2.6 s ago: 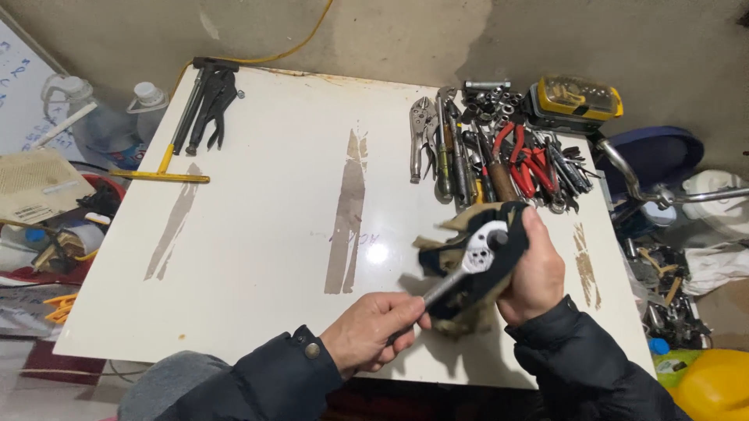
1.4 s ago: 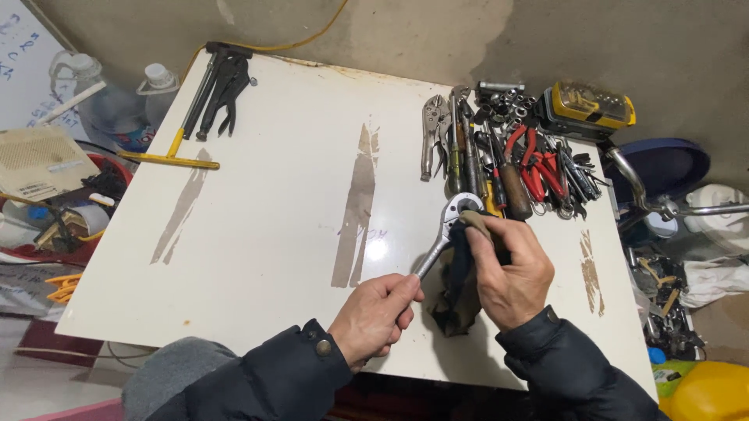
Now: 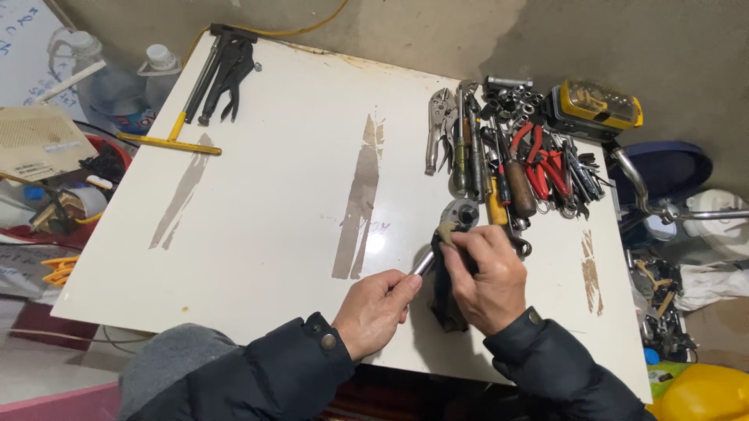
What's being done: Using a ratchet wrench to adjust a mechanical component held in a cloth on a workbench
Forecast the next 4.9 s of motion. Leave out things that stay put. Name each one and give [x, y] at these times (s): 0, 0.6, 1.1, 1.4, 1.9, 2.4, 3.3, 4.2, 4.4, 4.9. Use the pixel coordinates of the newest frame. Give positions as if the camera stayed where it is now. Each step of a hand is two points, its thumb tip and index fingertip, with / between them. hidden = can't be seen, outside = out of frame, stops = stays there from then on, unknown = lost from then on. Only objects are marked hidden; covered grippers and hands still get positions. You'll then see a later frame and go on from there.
black and khaki cloth: [446, 284] [478, 260] [457, 266] [460, 268] [456, 268] [465, 263] [461, 270] [472, 276] [477, 272] [465, 275]
left hand: [416, 277]/[409, 308] [419, 277]/[413, 305] [422, 285]/[412, 310] [423, 290]/[412, 315] [423, 291]/[409, 308] [422, 287]/[405, 308] [422, 287]/[414, 306] [423, 297]/[404, 311] stops
right hand: [446, 244]/[449, 237] [520, 209]/[529, 197] [476, 230]/[483, 220] [488, 223]/[492, 225] [478, 231]/[476, 213] [495, 220]/[489, 200] [477, 233]/[461, 218] [495, 239]/[477, 212] [501, 237]/[483, 213] [491, 239]/[473, 219]

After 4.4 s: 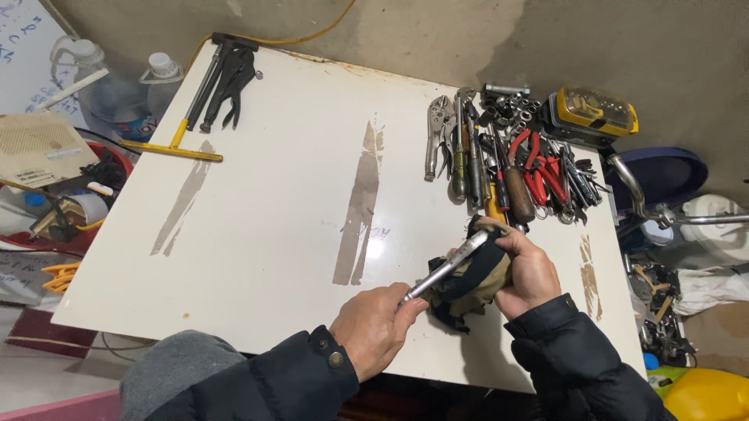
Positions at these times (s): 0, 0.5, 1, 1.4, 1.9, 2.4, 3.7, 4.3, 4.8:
silver ratchet wrench: [433, 277] [430, 278] [431, 268] [440, 289] [444, 283] [446, 300] [444, 304] [446, 297] [441, 292]
black and khaki cloth: [474, 277] [462, 281] [491, 256] [482, 284] [483, 274] [485, 300] [495, 298] [482, 287] [474, 270]
left hand: [420, 303]/[401, 316] [419, 301]/[399, 320] [418, 280]/[423, 309] [426, 302]/[429, 328] [434, 295]/[432, 321] [437, 310]/[433, 336] [435, 314]/[429, 339] [434, 307]/[431, 337] [430, 295]/[430, 329]
right hand: [497, 242]/[479, 218] [487, 245]/[469, 225] [535, 214]/[540, 188] [506, 236]/[485, 221] [512, 227]/[489, 211] [507, 240]/[483, 220] [506, 217]/[498, 242] [520, 219]/[497, 236] [532, 229]/[509, 222]

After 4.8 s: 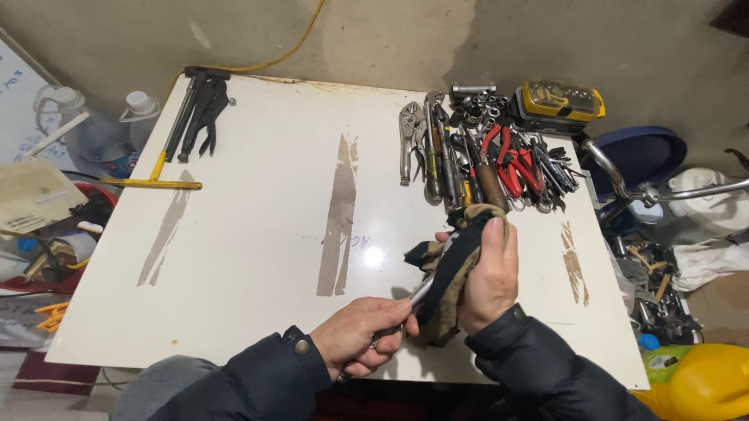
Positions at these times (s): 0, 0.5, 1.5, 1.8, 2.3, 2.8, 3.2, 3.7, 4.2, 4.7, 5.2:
silver ratchet wrench: [420, 294] [425, 290] [419, 301] [420, 289] [396, 260] [411, 271] stops
black and khaki cloth: [451, 269] [456, 274] [473, 298] [466, 284] [468, 265] [450, 282] [435, 285] [428, 289] [443, 280] [426, 292] [457, 268]
left hand: [409, 298]/[413, 332] [412, 301]/[412, 331] [408, 317]/[392, 339] [410, 304]/[392, 330] [392, 277]/[388, 302] [402, 290]/[396, 319] [395, 282]/[400, 313] [396, 283]/[400, 310] [396, 286]/[394, 311] [396, 290]/[392, 315] [394, 282]/[400, 312]
right hand: [499, 222]/[479, 218] [505, 218]/[463, 218] [484, 257]/[459, 242] [488, 234]/[471, 213] [501, 216]/[494, 198] [477, 226]/[471, 227] [441, 239]/[450, 242] [438, 239]/[436, 236] [459, 229]/[466, 214] [426, 243]/[428, 237] [492, 218]/[490, 201]

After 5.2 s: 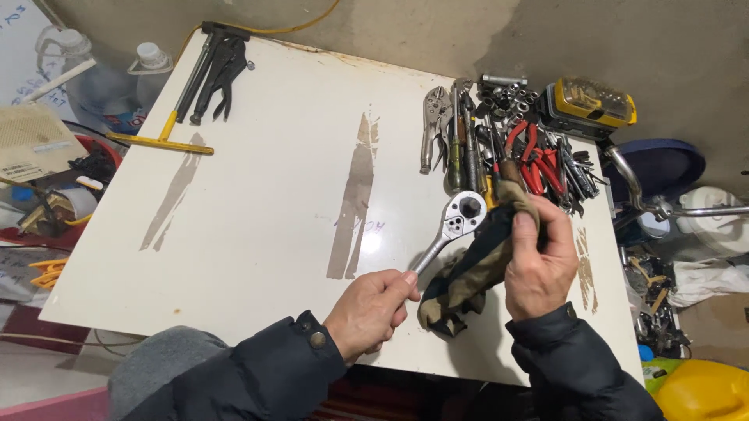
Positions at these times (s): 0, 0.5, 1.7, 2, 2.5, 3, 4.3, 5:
silver ratchet wrench: [426, 260] [448, 291] [447, 285] [457, 283] [460, 265] [448, 262] [431, 251] [446, 266]
black and khaki cloth: [480, 264] [490, 285] [479, 283] [485, 285] [480, 270] [447, 282] [446, 294] [474, 230]
left hand: [411, 272]/[414, 303] [433, 300]/[430, 335] [433, 293]/[433, 326] [440, 308]/[431, 327] [435, 291]/[410, 322] [428, 281]/[422, 318] [412, 263]/[434, 281] [425, 277]/[439, 303]
right hand: [524, 218]/[523, 199] [522, 210]/[489, 225] [543, 206]/[499, 223] [551, 192]/[521, 218] [571, 214]/[490, 209] [489, 213]/[458, 242] [478, 220]/[441, 218] [518, 194]/[498, 210]

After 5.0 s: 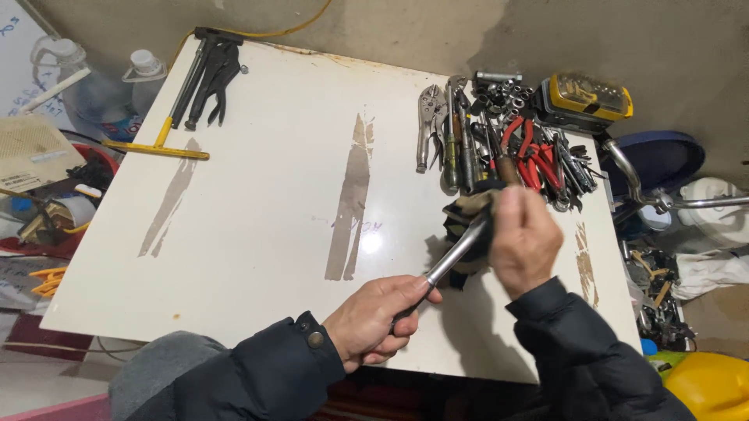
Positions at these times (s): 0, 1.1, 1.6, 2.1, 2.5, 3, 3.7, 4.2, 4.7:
silver ratchet wrench: [444, 267] [415, 247] [434, 272] [430, 271] [435, 273] [428, 272] [436, 272] [440, 278] [439, 279]
black and khaki cloth: [472, 229] [484, 241] [475, 213] [469, 215] [474, 215] [477, 211] [480, 216] [484, 220] [485, 221]
left hand: [423, 278]/[438, 304] [407, 262]/[425, 278] [426, 287]/[437, 306] [426, 283]/[441, 297] [426, 290]/[439, 308] [427, 290]/[422, 305] [426, 290]/[441, 306] [431, 297]/[439, 318] [431, 300]/[418, 320]
right hand: [515, 192]/[496, 209] [471, 244]/[486, 219] [470, 208]/[478, 186] [455, 238]/[473, 190] [499, 191]/[481, 186] [459, 222]/[479, 191] [489, 206]/[496, 184] [517, 194]/[469, 201] [492, 194]/[473, 217]

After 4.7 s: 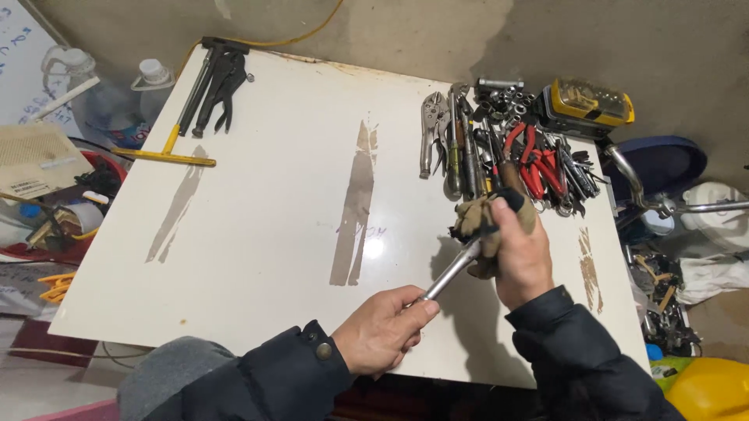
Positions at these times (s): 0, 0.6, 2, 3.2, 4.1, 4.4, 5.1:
silver ratchet wrench: [442, 282] [437, 285] [414, 277] [434, 276] [437, 279] [438, 280] [441, 288]
black and khaki cloth: [487, 225] [489, 225] [436, 245] [483, 223] [484, 219] [486, 228] [493, 230]
left hand: [435, 303]/[422, 323] [433, 308]/[422, 325] [423, 304]/[420, 304] [428, 317]/[431, 311] [430, 318]/[434, 314] [429, 324]/[433, 317] [426, 328]/[430, 322]
right hand: [494, 198]/[475, 221] [501, 199]/[492, 210] [436, 269]/[437, 233] [490, 202]/[479, 197] [470, 224]/[475, 214] [499, 201]/[492, 207] [513, 200]/[504, 193]

